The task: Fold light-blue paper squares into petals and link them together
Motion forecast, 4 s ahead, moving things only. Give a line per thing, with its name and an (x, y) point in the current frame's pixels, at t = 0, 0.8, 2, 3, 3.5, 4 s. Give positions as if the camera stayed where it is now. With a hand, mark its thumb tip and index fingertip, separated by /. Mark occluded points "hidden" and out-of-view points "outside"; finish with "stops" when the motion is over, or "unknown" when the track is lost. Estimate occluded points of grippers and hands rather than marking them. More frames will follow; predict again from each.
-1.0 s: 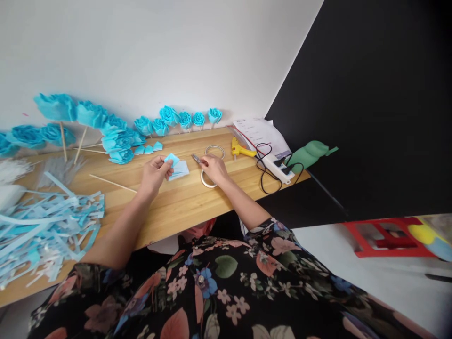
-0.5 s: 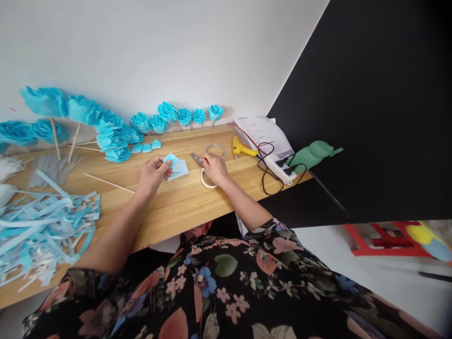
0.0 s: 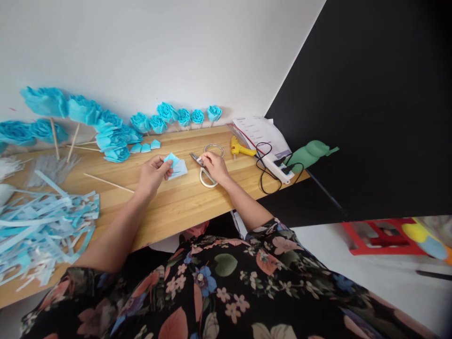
light-blue folded paper petal: (170, 160) (177, 167) (177, 167) (178, 167) (177, 162) (174, 158)
white-handled scissors: (204, 169) (198, 177) stops
left hand: (175, 161)/(171, 165) (181, 168)/(175, 170) (181, 168)/(174, 170) (184, 171)/(179, 174) (183, 168)/(180, 171) (178, 164)/(172, 169)
right hand: (202, 157)/(199, 160) (185, 162)/(179, 161) (184, 165)/(178, 165) (185, 165)/(177, 156) (182, 167)/(176, 154) (205, 156)/(199, 153)

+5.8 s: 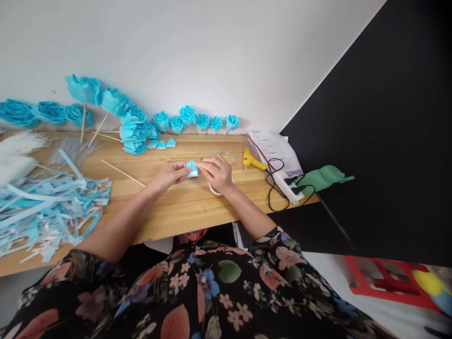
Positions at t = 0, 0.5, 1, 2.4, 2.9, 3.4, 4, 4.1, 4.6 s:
light-blue folded paper petal: (191, 167) (191, 165) (187, 160) (191, 162) (191, 160) (188, 156) stops
left hand: (193, 170)/(185, 176) (193, 169)/(186, 174) (190, 163)/(183, 171) (190, 162)/(184, 168) (190, 162)/(185, 166) (188, 160)/(183, 163) (188, 160)/(182, 164) (186, 159)/(181, 164) (182, 153)/(179, 164)
right hand: (200, 167)/(193, 166) (198, 168)/(192, 169) (203, 163)/(190, 159) (193, 156)/(187, 149) (197, 151)/(190, 146) (192, 157)/(189, 147) (189, 161)/(185, 149) (191, 158)/(186, 148) (191, 157)/(190, 154)

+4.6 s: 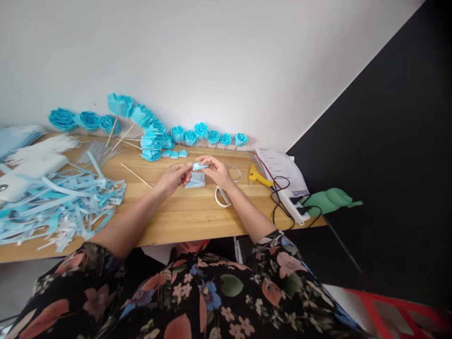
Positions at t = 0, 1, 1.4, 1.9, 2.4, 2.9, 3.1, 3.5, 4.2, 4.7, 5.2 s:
light-blue folded paper petal: (199, 166) (190, 154) stops
white-handled scissors: (220, 191) (220, 191) (220, 191) (222, 192) (220, 192) (223, 195) (223, 195) (223, 195) (222, 192) (249, 189) (234, 203)
thin roll of white tape: (232, 173) (232, 173) (232, 173) (232, 173) (232, 173) (232, 173) (232, 173) (218, 177) (206, 165) (207, 172) (200, 163)
left hand: (193, 163)/(189, 173) (167, 152)/(171, 158) (169, 153)/(173, 159) (188, 167)/(188, 169) (194, 177)/(194, 175) (197, 180)/(195, 182) (197, 178)/(197, 180) (208, 184)/(213, 178) (201, 172)/(201, 176) (199, 171)/(195, 179) (197, 168)/(203, 165)
right hand: (201, 167)/(200, 165) (191, 155)/(190, 150) (219, 164)/(218, 159) (222, 200)/(221, 192) (211, 211)/(210, 198) (224, 210)/(221, 204) (237, 185)/(233, 179) (224, 185)/(222, 188) (219, 199)/(222, 192) (250, 184)/(237, 179) (240, 209)/(225, 192)

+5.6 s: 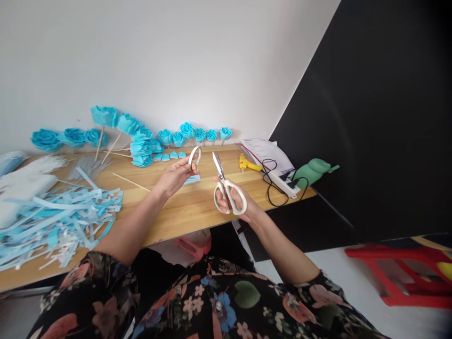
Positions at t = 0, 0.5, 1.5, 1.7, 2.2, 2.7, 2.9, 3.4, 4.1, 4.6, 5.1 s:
white-handled scissors: (225, 186) (220, 185) (218, 188) (217, 187) (210, 189) (210, 186) (214, 184) (207, 193) (213, 196) (213, 192) (211, 191)
thin roll of white tape: (195, 158) (196, 160) (195, 158) (195, 158) (199, 164) (204, 170) (204, 168) (204, 170) (198, 166) (208, 175) (209, 176)
left hand: (193, 165)/(198, 157) (191, 160)/(198, 162) (190, 159)/(196, 160) (189, 158)/(196, 164) (187, 162)/(201, 172) (194, 175)/(203, 179) (198, 175)/(204, 177) (201, 173)/(203, 175) (193, 163)/(196, 171) (200, 176)/(205, 180) (201, 179)/(205, 181)
right hand: (231, 189)/(214, 180) (227, 187)/(209, 182) (226, 186)/(206, 185) (224, 187)/(205, 185) (219, 192)/(199, 192) (218, 184)/(198, 189) (219, 182)/(201, 188) (208, 195)/(195, 195) (215, 198)/(200, 196) (216, 194)/(201, 194) (217, 191)/(200, 194)

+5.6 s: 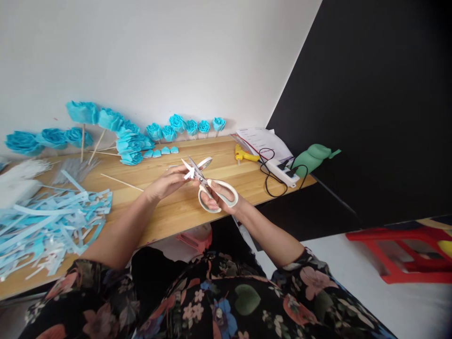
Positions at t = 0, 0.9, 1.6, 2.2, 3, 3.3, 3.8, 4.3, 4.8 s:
white-handled scissors: (206, 186) (207, 190) (207, 187) (211, 186) (205, 188) (207, 189) (207, 188) (212, 187) (195, 195)
thin roll of white tape: (201, 167) (191, 159) (199, 169) (202, 166) (191, 159) (193, 164) (196, 167) (198, 165) (194, 165)
left hand: (191, 178)/(197, 174) (183, 158)/(184, 173) (188, 173)/(190, 185) (189, 174)/(196, 179) (184, 159)/(188, 170) (183, 162)/(193, 172) (186, 174)/(188, 184) (188, 172)/(189, 181) (189, 168)/(190, 174)
right hand: (210, 183)/(193, 187) (212, 192)/(195, 193) (211, 186)/(196, 190) (215, 181)/(203, 190) (207, 196)/(193, 190) (210, 191)/(195, 191) (211, 186)/(193, 192) (214, 181)/(198, 192) (200, 194)/(181, 197)

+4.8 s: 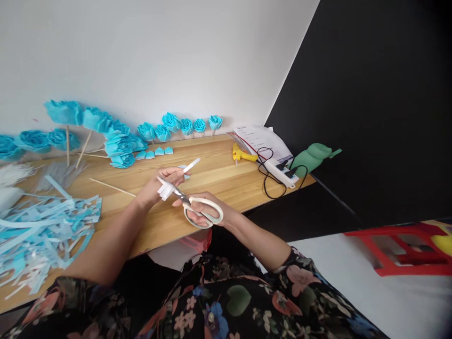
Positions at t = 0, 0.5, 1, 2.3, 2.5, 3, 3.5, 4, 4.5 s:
white-handled scissors: (189, 202) (253, 195) (255, 182) (213, 173) (210, 172) stops
thin roll of white tape: (189, 167) (197, 173) (207, 154) (207, 154) (207, 154) (207, 154) (214, 152) stops
left hand: (183, 171)/(184, 177) (204, 183)/(203, 183) (238, 178)/(239, 170) (203, 184)/(205, 177) (200, 179)/(199, 177) (200, 186)/(201, 180) (204, 192)/(203, 192) (205, 192)/(203, 193) (203, 188)/(199, 190)
right hand: (193, 202)/(174, 204) (260, 196)/(239, 188) (261, 182)/(244, 174) (221, 169)/(230, 178) (217, 165)/(225, 174) (215, 159)/(211, 158) (212, 156)/(209, 159) (206, 156)/(208, 163) (211, 153)/(209, 161)

